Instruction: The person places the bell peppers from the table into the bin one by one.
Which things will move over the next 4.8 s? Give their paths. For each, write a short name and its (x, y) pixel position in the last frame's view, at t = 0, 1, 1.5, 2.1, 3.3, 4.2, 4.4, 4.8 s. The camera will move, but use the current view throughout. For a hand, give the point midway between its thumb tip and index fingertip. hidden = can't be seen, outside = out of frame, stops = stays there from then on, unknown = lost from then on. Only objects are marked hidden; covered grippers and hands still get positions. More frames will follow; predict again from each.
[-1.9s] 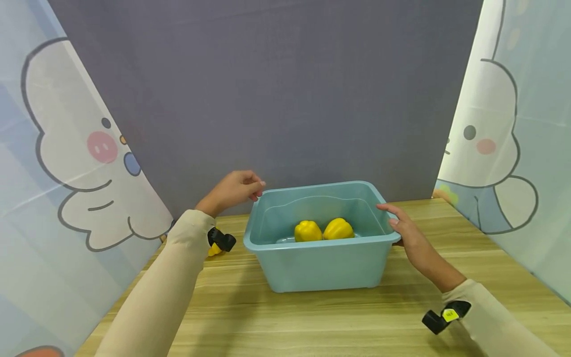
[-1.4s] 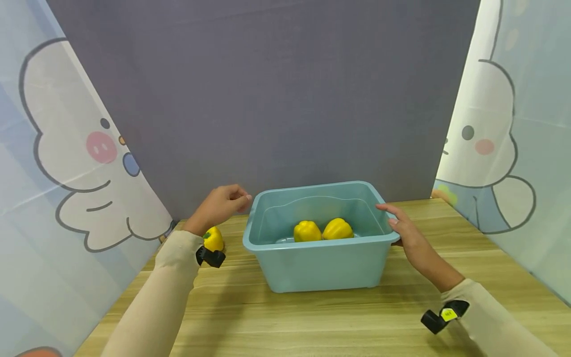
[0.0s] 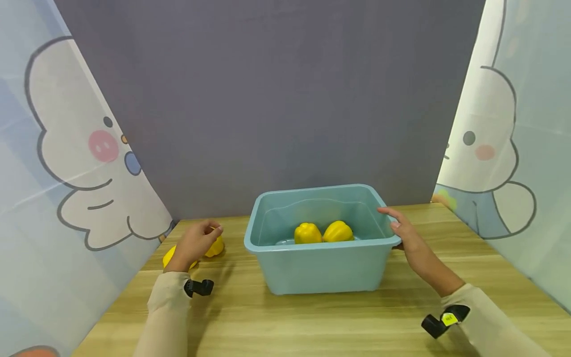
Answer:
yellow bell pepper: (213, 246) (213, 246) (213, 246) (211, 242) (218, 240) (221, 239) stops
left hand: (216, 231) (203, 235) (203, 237) (204, 237) (219, 242) stops

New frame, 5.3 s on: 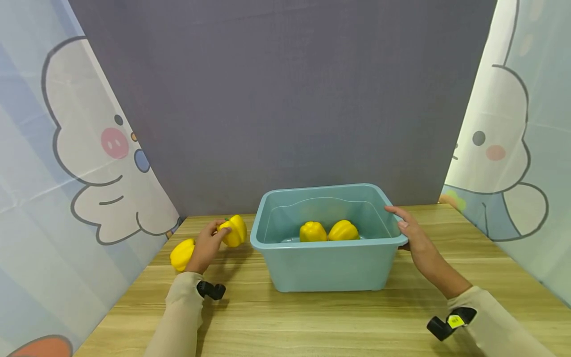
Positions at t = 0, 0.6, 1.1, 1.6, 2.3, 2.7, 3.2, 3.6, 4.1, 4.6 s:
yellow bell pepper: (233, 231) (236, 230) (237, 229) (237, 228) (239, 224) (239, 221) (239, 219) (238, 216) (238, 214) (234, 210)
left hand: (225, 228) (227, 226) (226, 225) (226, 224) (227, 220) (227, 217) (226, 215) (224, 212) (224, 211) (219, 205)

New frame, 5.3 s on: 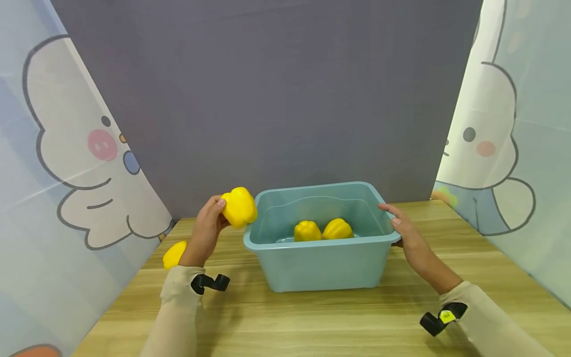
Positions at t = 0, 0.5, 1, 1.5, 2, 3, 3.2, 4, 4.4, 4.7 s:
yellow bell pepper: (239, 207) (250, 203) (262, 207) (265, 205) (264, 194) (284, 194) (287, 193) (301, 192) (309, 196) (311, 200)
left hand: (224, 202) (238, 197) (255, 201) (259, 198) (258, 187) (283, 186) (287, 185) (303, 184) (310, 190) (314, 194)

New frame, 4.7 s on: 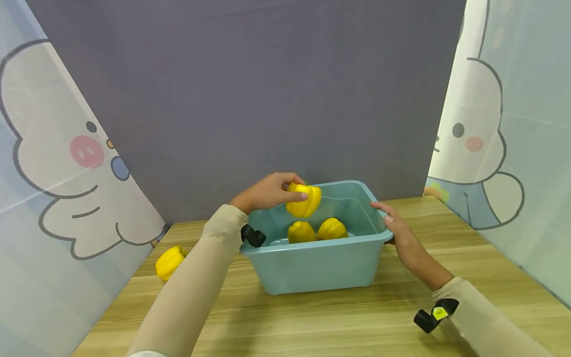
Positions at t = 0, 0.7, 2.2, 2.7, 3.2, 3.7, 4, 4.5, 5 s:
yellow bell pepper: (303, 200) (314, 203) (310, 222) (324, 230) (338, 239) stops
left hand: (306, 194) (316, 203) (313, 221) (312, 209) (308, 197) (292, 189) (276, 193) (260, 206) (239, 213)

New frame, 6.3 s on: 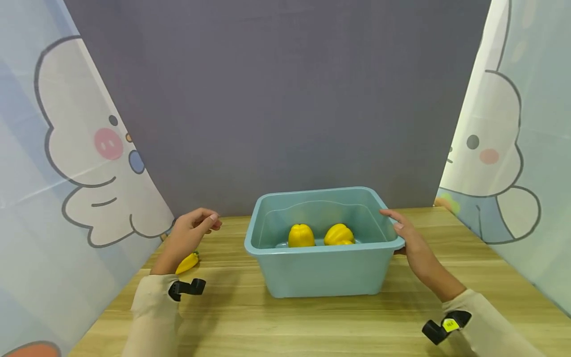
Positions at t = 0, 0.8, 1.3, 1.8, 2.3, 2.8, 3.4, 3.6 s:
left hand: (212, 220) (188, 229) (183, 237) (183, 246) (181, 251) stops

